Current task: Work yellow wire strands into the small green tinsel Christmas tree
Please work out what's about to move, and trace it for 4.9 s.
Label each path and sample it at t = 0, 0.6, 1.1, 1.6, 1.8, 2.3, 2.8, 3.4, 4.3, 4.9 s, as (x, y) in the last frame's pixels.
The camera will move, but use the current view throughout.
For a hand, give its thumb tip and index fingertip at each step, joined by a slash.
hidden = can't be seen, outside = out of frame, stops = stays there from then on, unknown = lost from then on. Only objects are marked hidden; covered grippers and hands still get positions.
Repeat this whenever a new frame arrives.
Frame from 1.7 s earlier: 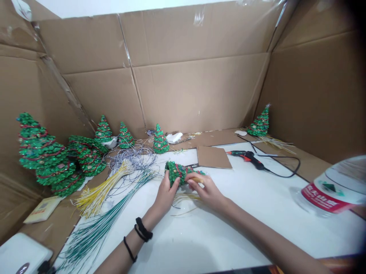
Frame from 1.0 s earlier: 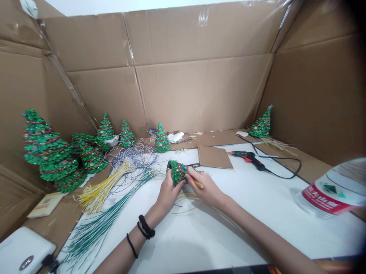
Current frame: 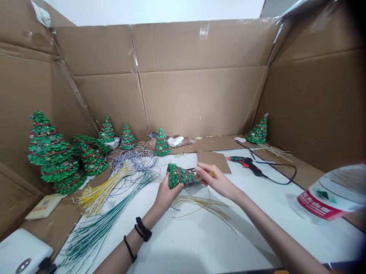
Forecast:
wooden-handled awl: (209, 173) (191, 208) (188, 221) (195, 205) (198, 186) (198, 186) (195, 191) stops
yellow wire strand: (206, 205) (209, 196) (208, 199) (180, 201) (189, 195) (189, 196) (188, 197) stops
left hand: (182, 183)/(178, 173) (184, 185)/(180, 179) (184, 186)/(182, 181) (184, 185)/(181, 177) (184, 186)/(182, 178) (185, 187)/(184, 181) (186, 187)/(184, 181) (187, 187)/(185, 180) (175, 187)/(180, 186) (177, 183)/(184, 181)
right hand: (196, 167)/(204, 180) (185, 201)/(184, 206) (183, 222)/(183, 220) (187, 199)/(186, 204) (192, 182)/(191, 185) (191, 181)/(191, 185) (190, 182)/(190, 186) (191, 181)/(191, 185) stops

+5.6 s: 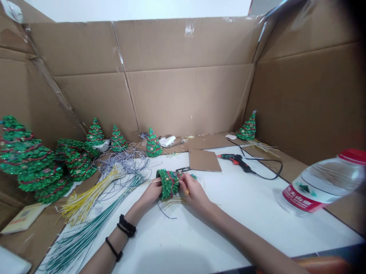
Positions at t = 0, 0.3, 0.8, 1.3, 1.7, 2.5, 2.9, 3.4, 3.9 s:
wooden-handled awl: (186, 190) (184, 192) (184, 190) (181, 215) (206, 199) (201, 201) (192, 200) (192, 185) (185, 193)
yellow wire strand: (175, 199) (174, 200) (174, 199) (167, 201) (182, 201) (177, 201) (174, 202) (176, 203) (169, 203)
left hand: (174, 186)/(175, 179) (172, 184)/(173, 182) (168, 183)/(174, 184) (169, 185)/(169, 183) (169, 185)/(169, 183) (167, 185)/(169, 179) (172, 188)/(170, 179) stops
right hand: (181, 181)/(181, 185) (180, 182)/(180, 186) (181, 182)/(180, 186) (174, 209)/(175, 214) (197, 187)/(192, 196) (190, 192)/(183, 200) (177, 193)/(178, 200) (180, 174)/(183, 195) (174, 192)/(174, 196)

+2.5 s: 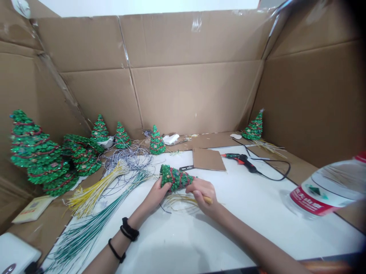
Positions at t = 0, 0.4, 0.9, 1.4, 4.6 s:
wooden-handled awl: (206, 199) (197, 198) (197, 183) (190, 191) hidden
yellow wire strand: (182, 198) (178, 199) (180, 200) (174, 200) (171, 210)
left hand: (171, 182)/(173, 176) (176, 185)/(174, 176) stops
right hand: (196, 190)/(188, 197) (182, 191)/(183, 197) (185, 171)/(187, 192) (179, 189)/(179, 194) (180, 194)/(177, 189)

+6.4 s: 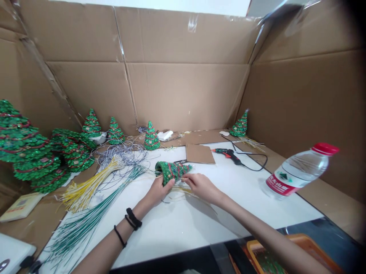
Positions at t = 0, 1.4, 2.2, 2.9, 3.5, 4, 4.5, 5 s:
wooden-handled awl: hidden (181, 182) (186, 173) (188, 184) (195, 177) (185, 190) (190, 184) (192, 175)
yellow wire strand: (182, 189) (174, 188) (189, 193) (174, 187) (179, 190) (172, 190) (178, 191) (188, 196)
left hand: (175, 179)/(176, 176) (168, 170)/(172, 177) (167, 169)/(174, 171) (168, 169)/(171, 177) (168, 170)/(171, 165) stops
right hand: (185, 178)/(181, 182) (179, 183)/(177, 179) (172, 169)/(184, 179) (179, 180)/(178, 186) (184, 167)/(186, 182) (175, 180)/(180, 189) (188, 168)/(188, 181) (181, 169)/(186, 182)

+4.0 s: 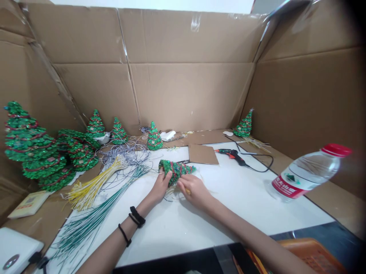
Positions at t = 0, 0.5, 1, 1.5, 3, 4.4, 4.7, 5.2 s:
wooden-handled awl: (188, 190) (193, 184) (195, 176) (204, 196) (188, 191) (188, 191) (192, 180) (182, 176)
yellow wire strand: (174, 190) (181, 191) (191, 196) (180, 191) (173, 189) (175, 189) (186, 189) (181, 190)
right hand: (178, 180)/(183, 190) (191, 169)/(191, 182) (184, 169)/(189, 182) (192, 183)/(185, 186) (180, 186)/(177, 189) (184, 187)/(184, 192) (182, 179)/(181, 182) (175, 173)/(174, 177)

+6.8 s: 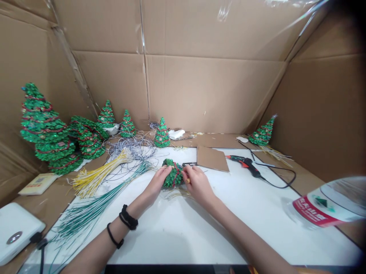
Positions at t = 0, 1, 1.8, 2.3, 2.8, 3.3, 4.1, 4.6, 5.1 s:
wooden-handled awl: (188, 180) (192, 177) (173, 198) (178, 200) stops
black thread snips: (189, 164) (189, 164) (189, 164) (187, 164) (188, 167) (189, 166) (199, 151) (193, 163) (188, 167)
yellow wire strand: (180, 193) (182, 193) (201, 198) stops
left hand: (171, 167)/(174, 167) (172, 165)/(175, 166) (176, 173)/(173, 167) stops
right hand: (184, 172)/(184, 177) (190, 169)/(188, 173) (169, 203)/(173, 198) (192, 163)/(190, 164) (186, 168)/(184, 167) (188, 169)/(188, 164) (198, 151)/(203, 151) (189, 165)/(191, 164) (192, 171)/(187, 171)

